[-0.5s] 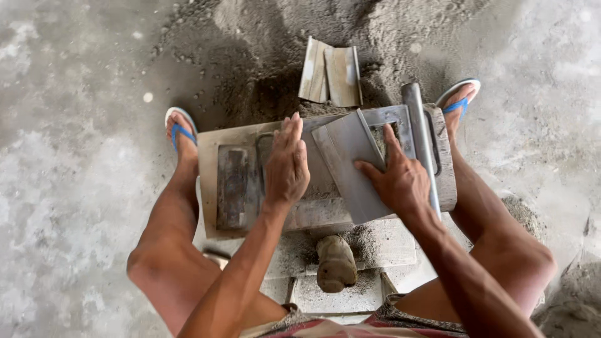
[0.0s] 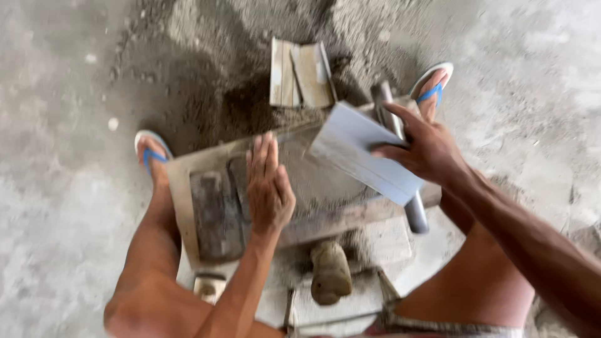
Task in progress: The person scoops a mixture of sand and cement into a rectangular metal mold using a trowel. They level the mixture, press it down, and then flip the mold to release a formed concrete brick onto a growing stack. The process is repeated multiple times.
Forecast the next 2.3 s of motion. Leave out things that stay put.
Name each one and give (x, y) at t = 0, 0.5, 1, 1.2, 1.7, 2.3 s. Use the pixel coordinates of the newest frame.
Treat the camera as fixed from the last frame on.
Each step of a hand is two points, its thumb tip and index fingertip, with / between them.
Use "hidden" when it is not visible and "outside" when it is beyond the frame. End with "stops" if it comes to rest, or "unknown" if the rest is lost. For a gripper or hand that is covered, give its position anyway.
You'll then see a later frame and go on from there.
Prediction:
flat rectangular metal trowel: (366, 153) (371, 122) (285, 205) (348, 177) (385, 132) (378, 158)
left hand: (279, 173)/(275, 144) (287, 180)/(282, 149) (226, 204)/(221, 165) (268, 183)/(263, 152) (285, 175)/(279, 146) (277, 187)/(268, 159)
right hand: (377, 162)/(388, 109) (384, 135)/(392, 113) (287, 220)/(309, 198) (346, 190)/(377, 151) (397, 142)/(404, 118) (395, 168)/(408, 154)

